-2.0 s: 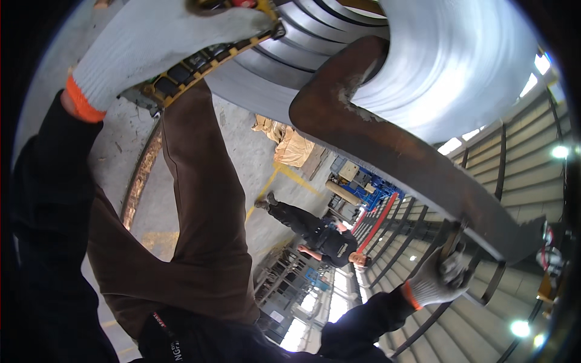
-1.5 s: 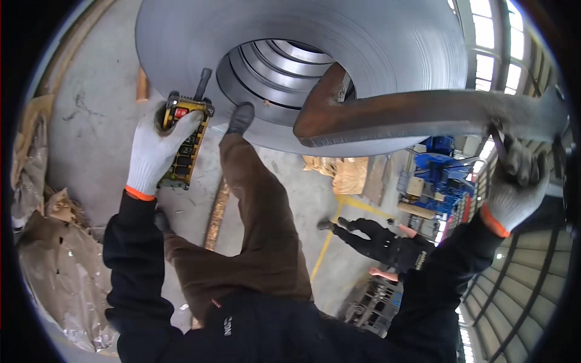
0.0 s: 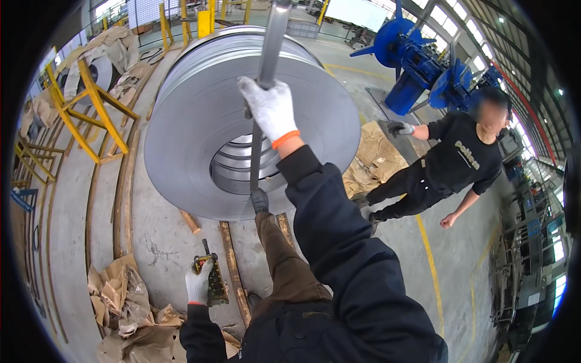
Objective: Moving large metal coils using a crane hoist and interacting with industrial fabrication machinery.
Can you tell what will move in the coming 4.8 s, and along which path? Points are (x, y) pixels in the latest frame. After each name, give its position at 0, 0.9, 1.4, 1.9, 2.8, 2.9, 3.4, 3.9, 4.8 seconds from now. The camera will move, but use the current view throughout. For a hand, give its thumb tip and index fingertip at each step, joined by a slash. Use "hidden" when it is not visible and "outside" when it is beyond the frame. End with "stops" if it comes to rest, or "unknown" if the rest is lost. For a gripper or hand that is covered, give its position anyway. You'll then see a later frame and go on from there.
yellow crane remote control: (212, 280) (200, 314) hidden hidden (212, 293) (207, 293) (177, 243) (163, 232) (161, 216)
steel C-shaped lifting hook: (266, 86) (251, 130) (239, 108) (224, 82) (289, 112) (275, 124) (242, 103) (258, 114) (242, 125)
left hand: (208, 261)/(209, 262) (188, 297)/(193, 301) unknown
right hand: (240, 80)/(244, 90) (277, 84)/(275, 73) unknown

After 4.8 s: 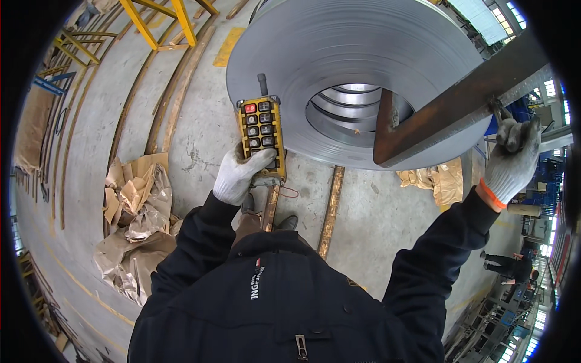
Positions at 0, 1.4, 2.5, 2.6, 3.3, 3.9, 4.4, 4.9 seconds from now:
yellow crane remote control: (261, 138) (233, 186) (198, 163) (198, 161) (188, 139) (172, 137) (159, 118) (157, 111)
steel C-shaped lifting hook: (458, 107) (475, 109) (521, 175) (526, 171) (493, 176) stops
narrow steel coil with green strap: (354, 91) (354, 91) (354, 91) (354, 91) (354, 91) (332, 111) (312, 104) (295, 72)
left hand: (268, 152)/(267, 141) (237, 197)/(236, 186) (189, 175)/(200, 169) (189, 172)/(199, 166) (180, 143)/(191, 144) (164, 137)/(172, 144) (153, 119)/(162, 120) (149, 120)/(159, 114)
right hand: (536, 124)/(521, 136) (502, 155)/(521, 143) (538, 205)/(534, 199) (539, 204)/(538, 201) (481, 108)/(498, 88) (317, 44)/(313, 12) (300, 55)/(301, 22) (270, 68)/(271, 32)

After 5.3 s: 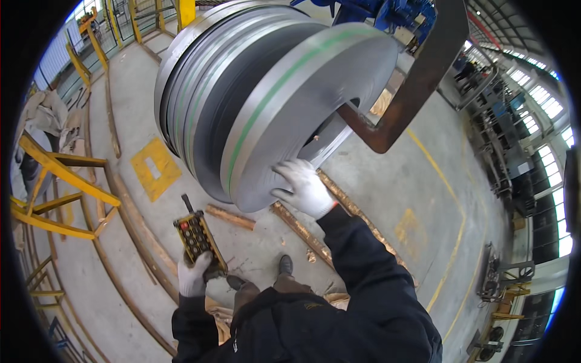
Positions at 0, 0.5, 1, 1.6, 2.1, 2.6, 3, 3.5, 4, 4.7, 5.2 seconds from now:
yellow crane remote control: (200, 243) (242, 220) (273, 218) (283, 230) (294, 229) (289, 231) (297, 226) (318, 221) (368, 204) (334, 182) (230, 179)
steel C-shaped lifting hook: (425, 77) (425, 77) (425, 77) (393, 82) (410, 63) (452, 43) stops
narrow steel coil with green strap: (309, 118) (344, 134) (344, 134) (339, 108) (330, 97) (326, 107) stops
left hand: (207, 256)/(205, 244) (255, 228)/(246, 215) (288, 229)/(273, 214) (297, 239)/(288, 229) (306, 239)/(294, 229) (301, 241)/(292, 229) (310, 242)/(298, 223) (336, 240)/(314, 211) (386, 226)/(362, 199) (351, 213)/(336, 187) (238, 214)/(238, 187)
right hand: (279, 192)/(279, 166) (409, 155)/(412, 146) (413, 137)/(418, 129) (393, 95)/(405, 83) (400, 96)/(412, 87) (399, 159)/(408, 149) (376, 216)/(379, 209) (370, 225)/(362, 210) (362, 275)/(347, 237) (338, 245)/(329, 241) (255, 255)/(252, 244)

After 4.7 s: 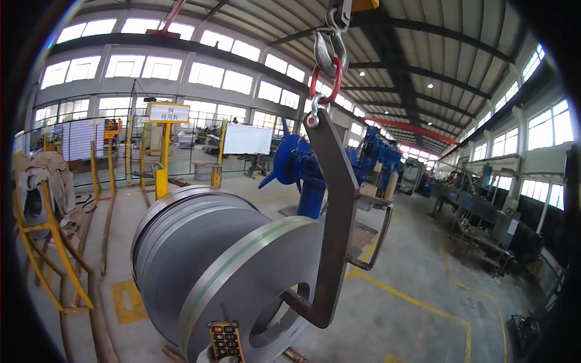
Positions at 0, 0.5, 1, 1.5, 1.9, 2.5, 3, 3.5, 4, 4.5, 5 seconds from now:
yellow crane remote control: (227, 345) (182, 333) (176, 336) (178, 343) (170, 336) (195, 347) (265, 353) (339, 332) (383, 267) (371, 263) (387, 270)
steel C-shaped lifting hook: (338, 227) (338, 227) (338, 227) (338, 227) (338, 227) (338, 227) (338, 227) (338, 227) (338, 227) (344, 208) (354, 232)
left hand: (234, 360)/(231, 348) (179, 348)/(182, 337) (171, 346)/(177, 333) (178, 353)/(179, 340) (168, 341)/(172, 335) (182, 349)/(193, 345) (241, 351)/(269, 347) (315, 343)/(341, 322) (369, 288)/(392, 268) (369, 291)/(389, 268) (388, 284)/(372, 269)
right hand: outside outside outside outside outside outside (366, 362)/(352, 360) (407, 264)/(396, 267) (400, 194)/(392, 193) (387, 196)/(377, 195) (395, 212)/(383, 208)

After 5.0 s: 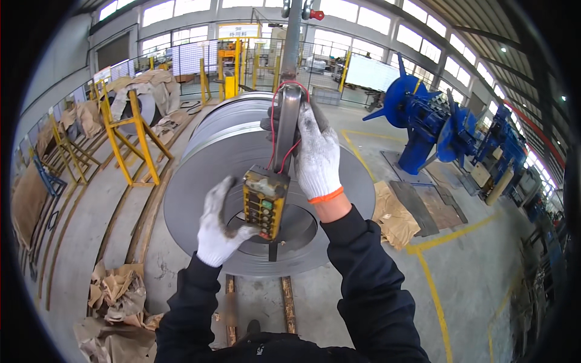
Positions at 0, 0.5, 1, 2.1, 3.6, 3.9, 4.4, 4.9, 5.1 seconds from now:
yellow crane remote control: (264, 204) (277, 203) (275, 205) (255, 186) (256, 199) (256, 199) (256, 199) hidden hidden
steel C-shaped lifting hook: (285, 136) (278, 125) (270, 110) (275, 114) (267, 115) (264, 126) (264, 126) hidden hidden
narrow steel coil with green strap: (268, 207) (245, 209) (248, 205) (251, 195) (252, 202) (252, 202) (252, 202) hidden hidden
left hand: (255, 226)/(226, 178) (269, 232)/(252, 194) (257, 228)/(257, 200) (229, 201)/(239, 187) (218, 179)/(207, 157) (201, 243)/(189, 228) outside outside unknown
right hand: (304, 106)/(289, 96) (317, 78)/(274, 117) (314, 80)/(275, 116) (284, 84)/(280, 94) (275, 121)/(267, 113) (308, 151)/(301, 142) (285, 322)/(285, 319) outside outside

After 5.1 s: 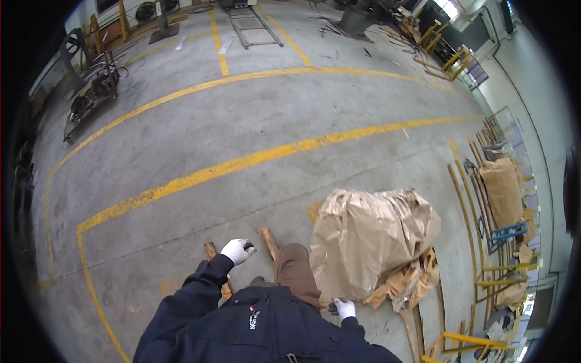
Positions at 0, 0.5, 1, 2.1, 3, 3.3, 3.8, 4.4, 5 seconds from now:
left hand: (254, 250)/(251, 248) (220, 168)/(217, 174) (233, 105)/(230, 110) (264, 24)/(262, 26) (283, 4)/(282, 6) (281, 2)/(280, 3) outside outside outside
right hand: (335, 300)/(332, 301) (322, 173)/(321, 180) (306, 80)/(307, 84) (307, 18)/(307, 21) (310, 4)/(310, 5) (310, 4)/(309, 5) outside outside outside

